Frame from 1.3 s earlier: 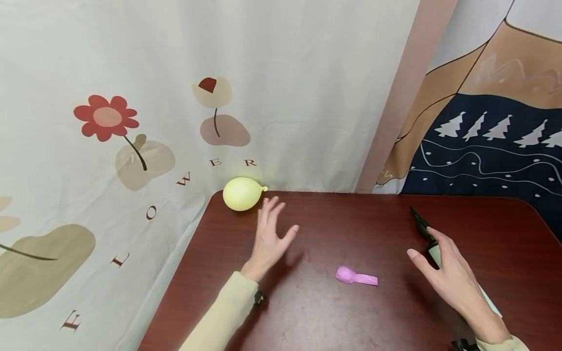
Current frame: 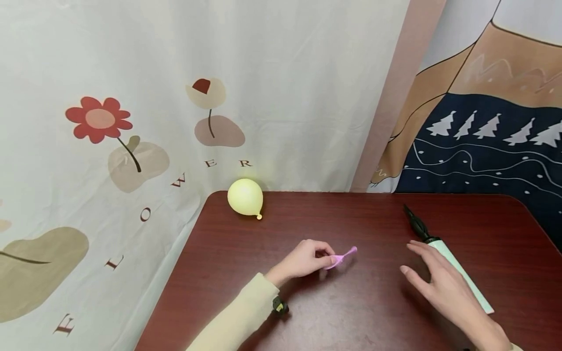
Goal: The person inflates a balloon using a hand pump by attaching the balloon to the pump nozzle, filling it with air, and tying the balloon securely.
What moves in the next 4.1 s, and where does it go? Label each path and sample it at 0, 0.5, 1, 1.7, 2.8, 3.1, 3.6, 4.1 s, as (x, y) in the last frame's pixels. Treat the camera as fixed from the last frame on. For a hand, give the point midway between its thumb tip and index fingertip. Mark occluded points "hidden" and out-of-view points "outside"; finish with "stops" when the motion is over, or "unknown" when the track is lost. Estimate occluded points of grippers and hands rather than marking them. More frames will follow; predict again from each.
pink balloon: (338, 259) (330, 260) (324, 254) (329, 243) (308, 233) (299, 229) (294, 224) (289, 222)
mint green hand pump: (455, 267) (455, 267) (455, 267) (455, 267) (455, 267) (455, 267) (445, 261) (434, 258)
left hand: (329, 263) (320, 261) (315, 252) (324, 245) (306, 230) (297, 226) (294, 223) (289, 218)
right hand: (397, 255) (342, 251) (334, 258) (330, 243) (388, 246) (423, 242) (442, 264) (432, 260)

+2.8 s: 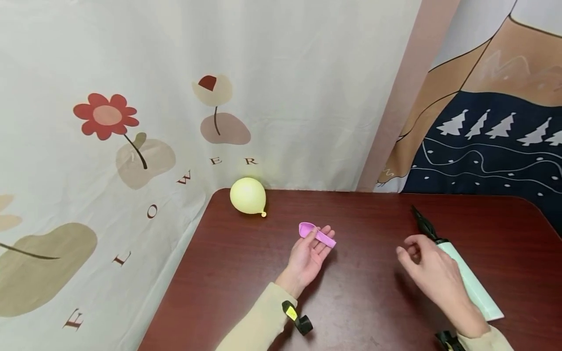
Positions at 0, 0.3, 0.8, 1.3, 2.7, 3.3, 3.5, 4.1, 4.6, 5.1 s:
pink balloon: (313, 232) (304, 228) (299, 224) (294, 221) (306, 221) (310, 225) (308, 222) (306, 218) (310, 208) (311, 204)
mint green hand pump: (459, 267) (459, 267) (455, 266) (446, 263) (378, 279) (367, 275) (365, 274) (357, 274) (358, 271) (363, 271)
left hand: (311, 229) (301, 225) (299, 222) (294, 217) (305, 217) (313, 222) (316, 222) (321, 228) (312, 216) (312, 219)
right hand: (395, 247) (431, 244) (450, 267) (440, 262) (366, 283) (359, 277) (355, 276) (347, 274) (346, 271) (349, 268)

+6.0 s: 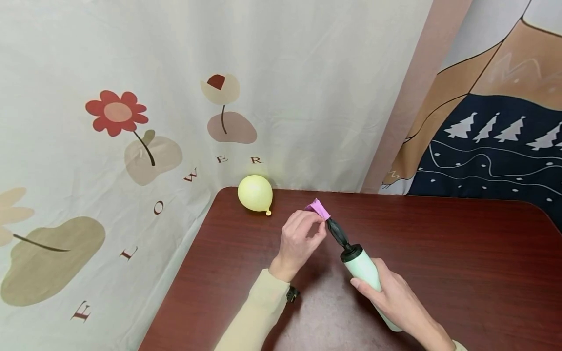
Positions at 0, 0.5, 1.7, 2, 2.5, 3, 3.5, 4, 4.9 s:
pink balloon: (318, 207) (328, 199) (320, 198) (321, 203) (312, 203) (308, 203) (304, 205) (303, 212) (301, 215)
mint green hand pump: (365, 272) (374, 265) (365, 265) (366, 264) (369, 260) (366, 262) (362, 264) (361, 266) (352, 271)
left hand: (315, 222) (324, 215) (318, 207) (327, 213) (319, 206) (323, 209) (310, 205) (311, 214) (309, 221)
right hand: (351, 272) (359, 261) (353, 265) (354, 263) (357, 260) (354, 263) (351, 265) (350, 266) (341, 275)

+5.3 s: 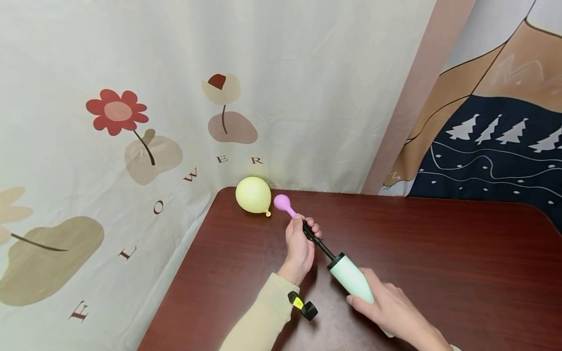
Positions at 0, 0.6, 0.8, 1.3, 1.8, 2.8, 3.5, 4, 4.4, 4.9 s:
pink balloon: (283, 203) (264, 190) (267, 200) (288, 193) (272, 188) (293, 190) (281, 186) (272, 182) (285, 188) (269, 184)
mint green hand pump: (351, 278) (359, 281) (357, 284) (340, 262) (336, 270) (356, 271) (347, 267) (356, 280) (346, 269) (333, 260)
left hand: (293, 216) (274, 202) (276, 205) (299, 212) (282, 205) (306, 213) (294, 206) (283, 199) (299, 208) (280, 200)
right hand: (343, 286) (360, 300) (355, 300) (335, 274) (331, 284) (353, 289) (344, 283) (354, 298) (341, 281) (329, 273)

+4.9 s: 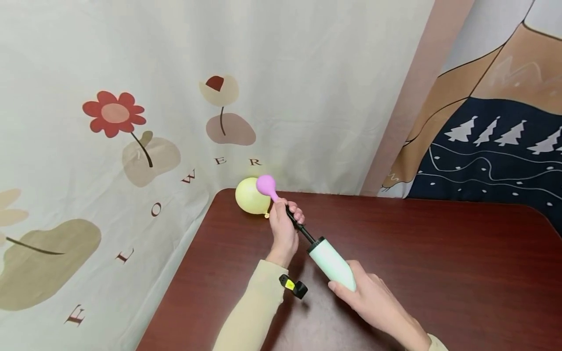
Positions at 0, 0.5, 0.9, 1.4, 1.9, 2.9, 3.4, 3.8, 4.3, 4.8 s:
pink balloon: (267, 185) (260, 185) (279, 191) (273, 190) (259, 186) (260, 186) (263, 188) (282, 195) (262, 188) (270, 191)
mint green hand pump: (331, 262) (352, 288) (339, 268) (332, 265) (350, 289) (344, 283) (345, 283) (336, 267) (337, 278) (345, 284)
left hand: (278, 201) (272, 201) (291, 210) (282, 206) (271, 201) (268, 202) (275, 205) (292, 216) (273, 205) (285, 209)
right hand: (328, 276) (349, 303) (334, 280) (328, 279) (348, 304) (341, 297) (342, 295) (330, 278) (335, 292) (342, 296)

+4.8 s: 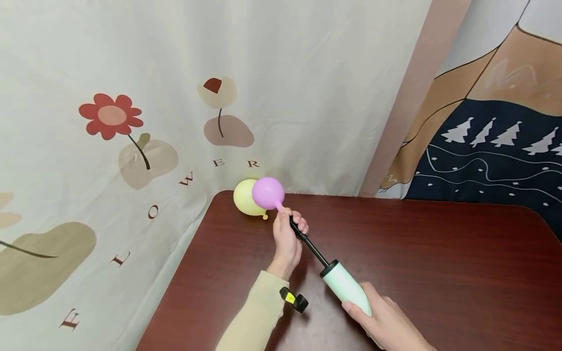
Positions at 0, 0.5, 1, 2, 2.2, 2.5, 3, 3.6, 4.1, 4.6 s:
pink balloon: (268, 193) (281, 194) (255, 188) (280, 192) (272, 189) (270, 192) (260, 189) (278, 186) (276, 188) (263, 187)
mint green hand pump: (344, 286) (334, 269) (356, 297) (339, 270) (345, 280) (352, 289) (357, 295) (345, 274) (338, 268) (354, 292)
left hand: (283, 211) (291, 214) (267, 206) (293, 213) (285, 210) (282, 210) (271, 206) (296, 211) (290, 209) (273, 205)
right hand: (341, 298) (330, 281) (355, 312) (336, 281) (342, 293) (351, 305) (356, 315) (341, 289) (334, 284) (352, 310)

